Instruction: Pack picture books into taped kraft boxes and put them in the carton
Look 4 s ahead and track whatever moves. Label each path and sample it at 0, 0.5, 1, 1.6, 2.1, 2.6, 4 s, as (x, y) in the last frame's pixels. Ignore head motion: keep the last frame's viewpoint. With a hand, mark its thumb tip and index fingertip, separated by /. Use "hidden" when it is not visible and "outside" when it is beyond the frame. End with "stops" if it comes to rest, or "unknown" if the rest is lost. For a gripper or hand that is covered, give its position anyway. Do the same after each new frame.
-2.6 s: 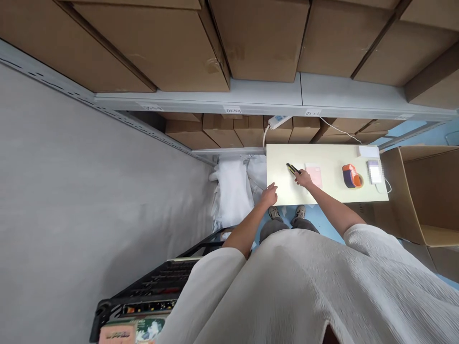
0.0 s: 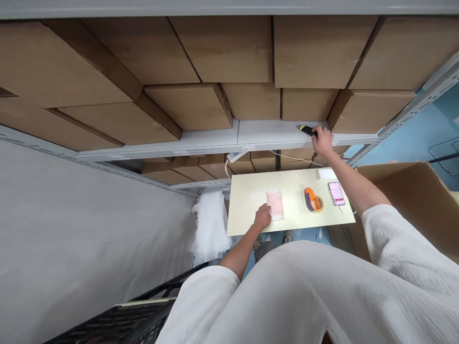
pink picture book in translucent wrap: (275, 204) (275, 204) (276, 204) (261, 207) (261, 207) (255, 206) (239, 190)
left hand: (267, 215)/(270, 209) (268, 217)/(271, 209) (273, 219)/(274, 208) (255, 206)/(257, 204) (253, 214)/(252, 208) (251, 214)/(252, 208) (239, 206)/(242, 198)
right hand: (312, 136)/(312, 131) (297, 167)/(294, 162) (282, 207)/(283, 203) (269, 206)/(269, 206) (268, 209)/(269, 206) (262, 207)/(263, 204) (251, 195)/(250, 193)

